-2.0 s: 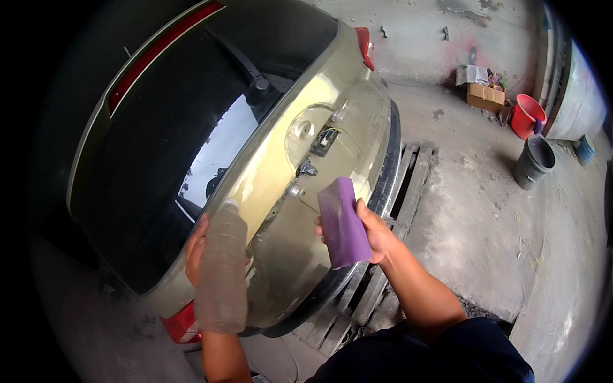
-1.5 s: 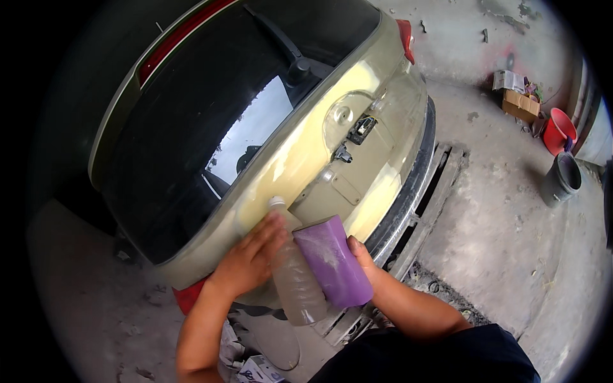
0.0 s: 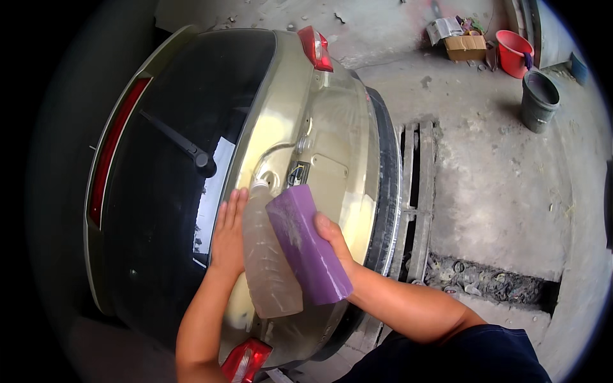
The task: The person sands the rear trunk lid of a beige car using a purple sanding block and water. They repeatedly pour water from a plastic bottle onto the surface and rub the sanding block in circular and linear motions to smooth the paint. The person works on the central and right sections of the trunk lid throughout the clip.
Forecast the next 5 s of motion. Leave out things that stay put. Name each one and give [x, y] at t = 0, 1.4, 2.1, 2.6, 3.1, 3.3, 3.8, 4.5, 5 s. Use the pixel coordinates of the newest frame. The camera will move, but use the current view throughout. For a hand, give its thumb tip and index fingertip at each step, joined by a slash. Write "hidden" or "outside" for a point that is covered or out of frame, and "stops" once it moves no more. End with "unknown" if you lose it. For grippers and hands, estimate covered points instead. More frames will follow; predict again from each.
clear plastic water bottle: [267, 254] [288, 246] [286, 323] [284, 324] [263, 370] [265, 377] [277, 370] [274, 378] [272, 369]
purple sanding block: [308, 245] [325, 247] [317, 315] [321, 320] [290, 367] [292, 375] [311, 369] [303, 375] [306, 367]
left hand: [258, 227]/[250, 195] [296, 139]/[297, 114] [262, 291]/[255, 263] [271, 239]/[260, 208] [238, 316]/[233, 296] [237, 331]/[222, 314] [256, 305]/[259, 282] [252, 303]/[235, 277] [246, 290]/[230, 269]
right hand: [318, 208]/[278, 214] [332, 217]/[293, 226] [312, 286]/[282, 303] [328, 295]/[285, 300] [281, 352]/[261, 352] [284, 361]/[266, 360] [327, 359]/[292, 356] [313, 359]/[284, 362] [312, 356]/[285, 343]

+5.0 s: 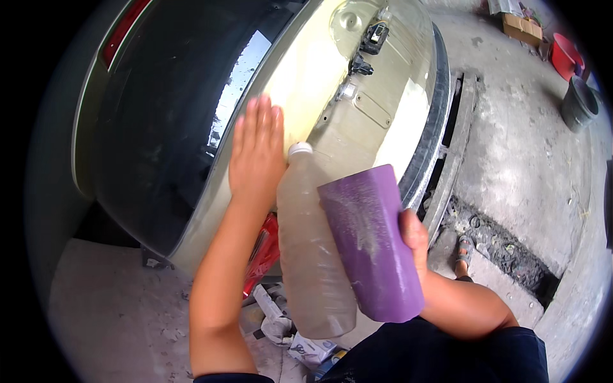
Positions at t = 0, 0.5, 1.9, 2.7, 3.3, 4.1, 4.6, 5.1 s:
clear plastic water bottle: [312, 247] [284, 264] [311, 264] [228, 244] [206, 201] [193, 177] [200, 167] [202, 166]
purple sanding block: [372, 243] [338, 260] [355, 264] [377, 216] [369, 56] [329, 78] [347, 58] [329, 86]
left hand: [281, 144]/[272, 105] [249, 189]/[238, 154] [273, 247]/[273, 220] [268, 222]/[248, 200] [204, 240]/[197, 217] [191, 223]/[186, 187] [187, 210]/[167, 187] [196, 217]/[193, 189]
right hand: [402, 210]/[334, 209] [355, 232]/[304, 236] [372, 241]/[324, 235] [367, 223]/[360, 171] [387, 72]/[360, 65] [352, 78]/[330, 87] [362, 67]/[342, 73] [345, 91]/[325, 99]

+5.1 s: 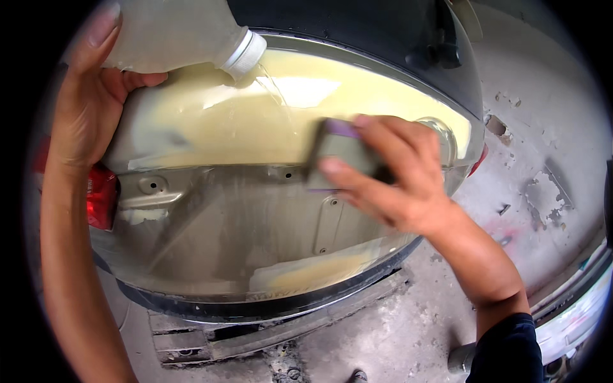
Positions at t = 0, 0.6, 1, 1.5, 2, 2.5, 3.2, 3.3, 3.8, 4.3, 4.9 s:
clear plastic water bottle: [163, 34] [164, 37] [114, 53] [86, 82] [89, 79] [93, 75] [89, 79] [84, 75] [89, 78] [113, 64] [107, 66]
purple sanding block: [351, 156] [315, 154] [256, 150] [261, 153] [182, 151] [176, 151] [176, 149] [217, 150] [257, 148] [209, 152] [223, 154]
left hand: [87, 58]/[129, 39] [104, 36]/[150, 29] unknown
right hand: [351, 182]/[333, 160] [325, 185]/[293, 160] [272, 185]/[227, 156] [271, 189]/[221, 160] [201, 190]/[144, 164] [197, 194]/[147, 160] [201, 194]/[148, 157] [240, 190]/[185, 154] [271, 186]/[221, 154] [222, 185]/[170, 165] [244, 187]/[200, 164]

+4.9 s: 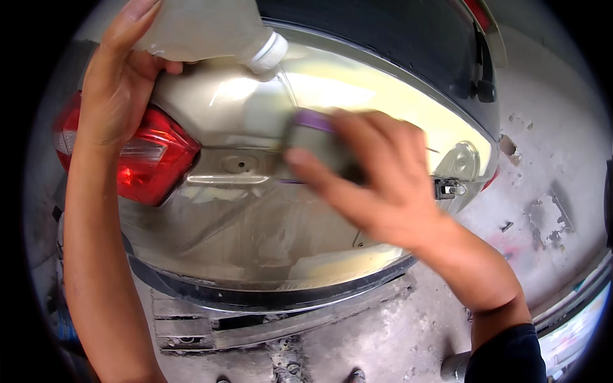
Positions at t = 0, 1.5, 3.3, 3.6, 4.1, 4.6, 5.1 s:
clear plastic water bottle: [196, 29] [175, 30] [167, 21] [165, 27] [148, 36] [168, 20] [171, 20]
purple sanding block: [330, 148] [346, 158] [416, 169] [305, 143] [469, 185] [378, 149] [342, 146]
left hand: [121, 26]/[161, 15] [126, 18]/[168, 2] [104, 35]/[143, 18] [111, 43]/[145, 26] [103, 44]/[129, 33] [113, 32]/[150, 25] [127, 19]/[165, 18]
right hand: [339, 179]/[315, 153] [307, 182]/[308, 171] [405, 186]/[402, 171] [277, 183]/[268, 166] [461, 207]/[465, 187] [388, 177]/[366, 156] [356, 172]/[333, 151]

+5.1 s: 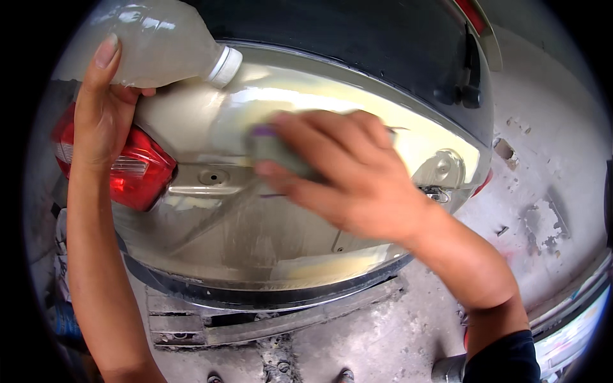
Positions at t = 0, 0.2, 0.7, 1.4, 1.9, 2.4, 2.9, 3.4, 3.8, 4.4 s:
clear plastic water bottle: [146, 46] [146, 43] [148, 45] [150, 45] [148, 45] [132, 54] [129, 58] [139, 57] [113, 57] [172, 195]
purple sanding block: [305, 159] [338, 161] [341, 163] [381, 174] [406, 179] [331, 163] [290, 144] [291, 155] [455, 209] [353, 364]
left hand: [105, 50]/[141, 43] [107, 50]/[145, 42] [104, 55]/[140, 48] [115, 47]/[152, 42] [101, 53]/[139, 46] [90, 71]/[115, 54] [90, 71]/[115, 54] [94, 63]/[127, 48] [95, 68]/[123, 54] [208, 168]/[260, 113]
right hand: [319, 184]/[294, 165] [348, 194]/[324, 167] [352, 194]/[333, 172] [368, 198]/[355, 177] [394, 204]/[388, 183] [304, 194]/[301, 183] [266, 186]/[258, 170] [277, 191]/[268, 175] [444, 235]/[450, 210] [394, 348]/[335, 312]

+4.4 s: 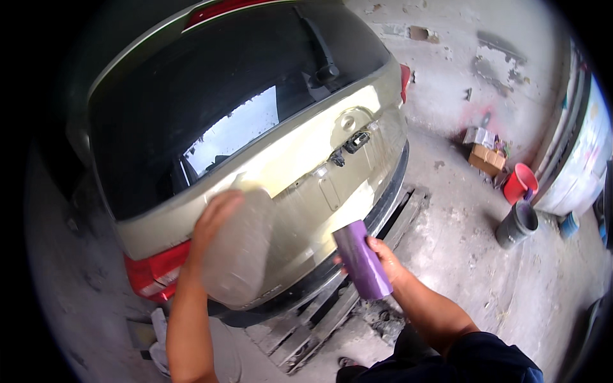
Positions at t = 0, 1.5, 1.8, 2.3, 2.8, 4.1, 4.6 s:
clear plastic water bottle: [238, 244] [258, 270] [283, 260] [283, 266] [250, 288] [294, 254] [252, 265]
purple sanding block: [362, 260] [286, 292] [303, 285] [303, 290] [273, 307] [314, 278] [274, 284]
left hand: [241, 227]/[241, 198] [215, 229]/[239, 213] [287, 173]/[310, 158] [253, 197]/[279, 171] [212, 226]/[223, 193] [223, 215]/[242, 194] [231, 239]/[247, 223]
right hand: [368, 238]/[338, 242] [300, 270]/[264, 261] [324, 264]/[279, 247] [321, 268]/[275, 256] [290, 285]/[246, 276] [325, 250]/[285, 246] [288, 256]/[254, 248]

